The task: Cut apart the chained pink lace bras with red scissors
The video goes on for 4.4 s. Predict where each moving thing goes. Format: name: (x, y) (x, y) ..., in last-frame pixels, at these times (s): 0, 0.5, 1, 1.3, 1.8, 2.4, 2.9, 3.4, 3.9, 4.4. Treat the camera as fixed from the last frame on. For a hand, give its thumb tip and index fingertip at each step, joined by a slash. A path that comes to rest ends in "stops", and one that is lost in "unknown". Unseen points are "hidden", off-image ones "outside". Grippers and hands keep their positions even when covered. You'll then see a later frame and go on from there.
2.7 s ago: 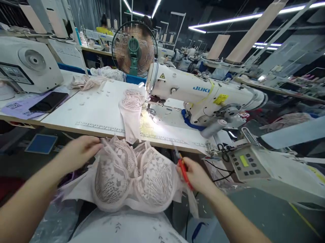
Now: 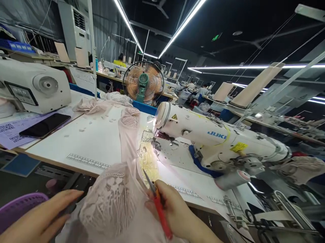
red-handled scissors: (157, 201) (159, 228) (154, 191) (151, 193) (149, 182) (147, 182) (150, 181) (159, 230) (151, 230) (165, 205)
pink lace bra: (114, 199) (120, 224) (141, 229) (156, 231) (168, 229) (168, 229) (160, 235) (138, 228) (133, 240) outside
right hand: (147, 205)/(157, 202) outside/(168, 235) (155, 203)/(164, 195) (155, 208)/(166, 197) (151, 197)/(164, 189) (151, 196)/(162, 191) (152, 197)/(163, 190) outside outside (155, 225)/(160, 226)

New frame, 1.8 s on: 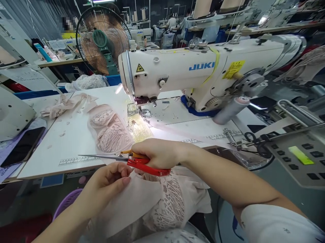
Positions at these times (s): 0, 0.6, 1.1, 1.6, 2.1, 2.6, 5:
red-handled scissors: (129, 160) (127, 161) (132, 157) (157, 191) (151, 194) (149, 174) (158, 197)
pink lace bra: (145, 202) (144, 202) (143, 208) (125, 208) (124, 217) (143, 229) (131, 217)
left hand: (130, 176)/(123, 181) (130, 173)/(126, 177) (129, 173)/(130, 175) (124, 171)/(122, 180) (125, 174)/(121, 183) (139, 197)/(137, 184) unknown
right hand: (138, 172)/(146, 160) (137, 171)/(144, 162) (139, 170)/(147, 160) (161, 212)/(172, 202) (149, 213)/(161, 208) (140, 198)/(148, 195) (168, 201)/(174, 193)

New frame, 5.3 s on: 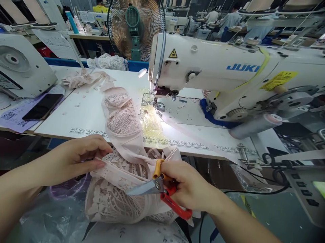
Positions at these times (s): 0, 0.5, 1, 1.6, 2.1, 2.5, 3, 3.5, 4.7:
red-handled scissors: (160, 186) (169, 185) (183, 171) (162, 155) (171, 168) (169, 173) (170, 153) (147, 154) (212, 206)
pink lace bra: (129, 192) (122, 193) (137, 203) (131, 202) (126, 196) (129, 197) (132, 196) (134, 197) (117, 211)
left hand: (102, 158)/(110, 152) (109, 163)/(114, 158) (132, 163)/(136, 136) (140, 165)/(136, 167) (133, 159)/(129, 166) (133, 161)/(134, 170) (133, 162)/(129, 167) (127, 152)/(128, 158) (66, 163)/(67, 164)
right hand: (166, 187)/(176, 184) (164, 188)/(165, 189) (164, 176)/(165, 171) (140, 162)/(147, 158) (177, 189)/(177, 180) (175, 194)/(174, 188) (152, 176)/(159, 158) (133, 163)/(142, 158) (196, 197)/(194, 200)

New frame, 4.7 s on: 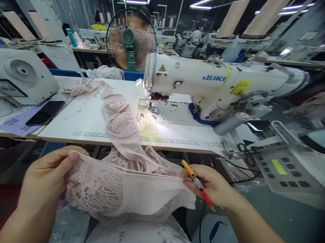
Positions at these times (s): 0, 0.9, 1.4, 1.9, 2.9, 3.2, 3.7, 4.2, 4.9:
red-handled scissors: (199, 184) (233, 200) (195, 165) (157, 144) (155, 147) (155, 146) (156, 147) stops
pink lace bra: (122, 192) (130, 196) (139, 174) (127, 160) (119, 167) (120, 166) stops
right hand: (186, 180)/(185, 183) (213, 204)/(215, 206) (182, 168)/(183, 164) (151, 154)/(165, 145) (149, 157)/(161, 153) (148, 154)/(162, 153) unknown

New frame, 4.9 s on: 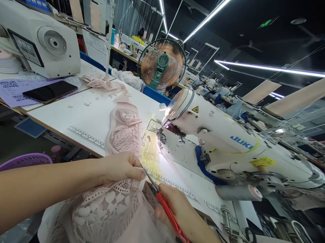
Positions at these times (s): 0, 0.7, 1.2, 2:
pink lace bra: (114, 213) (117, 211) (130, 216) (134, 217)
left hand: (149, 180)/(141, 182) (148, 178)/(134, 184) (144, 183)/(127, 190) (146, 182)/(133, 190)
right hand: (149, 210)/(165, 205) (150, 198)/(163, 206) (154, 207)/(173, 205) (153, 207)/(172, 209)

